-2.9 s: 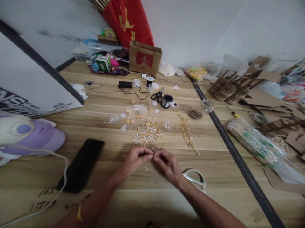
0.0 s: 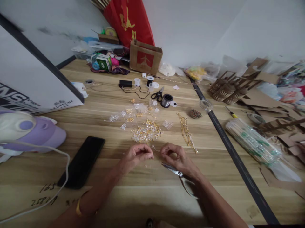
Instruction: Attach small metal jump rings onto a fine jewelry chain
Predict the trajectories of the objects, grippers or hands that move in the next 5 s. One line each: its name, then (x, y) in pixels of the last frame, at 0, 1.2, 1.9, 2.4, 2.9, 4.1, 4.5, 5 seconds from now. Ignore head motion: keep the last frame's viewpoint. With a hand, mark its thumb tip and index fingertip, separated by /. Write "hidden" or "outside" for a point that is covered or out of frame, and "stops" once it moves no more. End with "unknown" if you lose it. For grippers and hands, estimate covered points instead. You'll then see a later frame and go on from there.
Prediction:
fine beaded jewelry chain: (152, 150) (151, 148) (150, 150) (150, 149) (150, 149) hidden hidden (146, 151)
left hand: (153, 155)/(151, 157) (151, 169)/(149, 169) (141, 169)/(143, 171) (143, 167)/(143, 169) (148, 166)/(151, 167) (149, 159)/(159, 151) (152, 155)/(161, 150) (152, 155)/(152, 158)
right hand: (163, 155)/(162, 156) (163, 159)/(163, 159) (150, 171)/(149, 175) (153, 172)/(151, 174) (158, 170)/(153, 169) (157, 176)/(157, 180) (158, 161)/(155, 164) (155, 156)/(155, 159)

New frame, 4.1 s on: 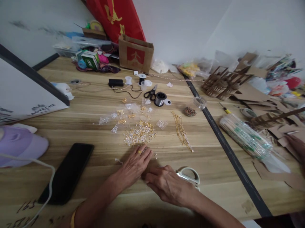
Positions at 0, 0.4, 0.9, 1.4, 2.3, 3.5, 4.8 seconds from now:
fine beaded jewelry chain: hidden hidden (138, 157) (138, 153) (142, 151) stops
left hand: (143, 163)/(153, 154) (145, 160)/(154, 154) (145, 160)/(144, 163) (145, 158)/(142, 163) (144, 158)/(143, 163) (137, 144)/(143, 138) (139, 146)/(147, 144)
right hand: (150, 183)/(151, 187) (150, 167)/(147, 171) (148, 162)/(148, 165) (146, 160)/(146, 163) (149, 161)/(145, 162) (151, 157)/(150, 160) (152, 156)/(150, 159)

